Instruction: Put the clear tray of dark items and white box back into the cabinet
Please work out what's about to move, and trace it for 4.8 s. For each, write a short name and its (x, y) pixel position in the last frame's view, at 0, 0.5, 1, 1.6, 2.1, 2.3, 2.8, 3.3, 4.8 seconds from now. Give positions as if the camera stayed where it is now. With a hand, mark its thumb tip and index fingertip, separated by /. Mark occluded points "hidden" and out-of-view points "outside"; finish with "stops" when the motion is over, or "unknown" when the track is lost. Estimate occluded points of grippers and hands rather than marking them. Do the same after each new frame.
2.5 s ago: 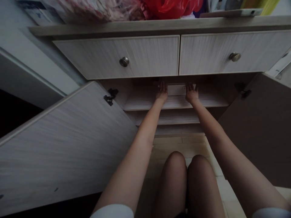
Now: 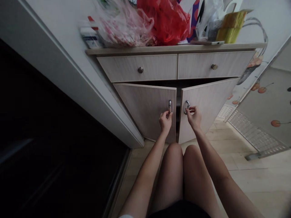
light wood cabinet door: (149, 111) (149, 109) (150, 108) (150, 107) (148, 110) (148, 110) (148, 110) (149, 109) (120, 134)
light wood cabinet door: (205, 109) (204, 106) (204, 105) (204, 104) (204, 108) (204, 108) (204, 108) (203, 107) (245, 128)
left hand: (171, 113)/(171, 113) (174, 107)/(173, 107) (173, 104)/(173, 104) (173, 103)/(173, 103) (172, 104)/(171, 101) (169, 109)/(168, 102) (167, 110)/(169, 103) (174, 101)/(172, 100) (107, 154)/(105, 150)
right hand: (187, 108)/(189, 110) (182, 101)/(183, 103) (181, 98)/(182, 100) (180, 98)/(181, 99) (180, 99)/(184, 98) (188, 108)/(188, 99) (190, 111)/(189, 101) (181, 99)/(182, 97) (265, 146)/(264, 143)

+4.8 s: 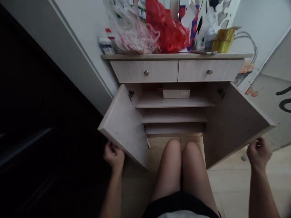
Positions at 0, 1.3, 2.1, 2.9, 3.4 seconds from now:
white box: (176, 92) hidden (156, 98) (150, 98) (149, 97)
light wood cabinet door: (125, 128) (109, 123) (109, 123) (109, 123) (111, 128)
right hand: (251, 140)/(251, 138) (203, 134)/(205, 131) (185, 110)/(185, 109) (249, 139)/(251, 135) (273, 143)/(258, 133)

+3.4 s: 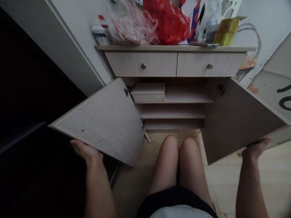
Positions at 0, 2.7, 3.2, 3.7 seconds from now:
light wood cabinet door: (239, 121) (213, 102) stops
left hand: (69, 141)/(81, 125) (155, 94)/(157, 91) stops
right hand: (269, 139)/(256, 130) (181, 87)/(182, 82) (177, 92)/(177, 88) (191, 86)/(195, 78)

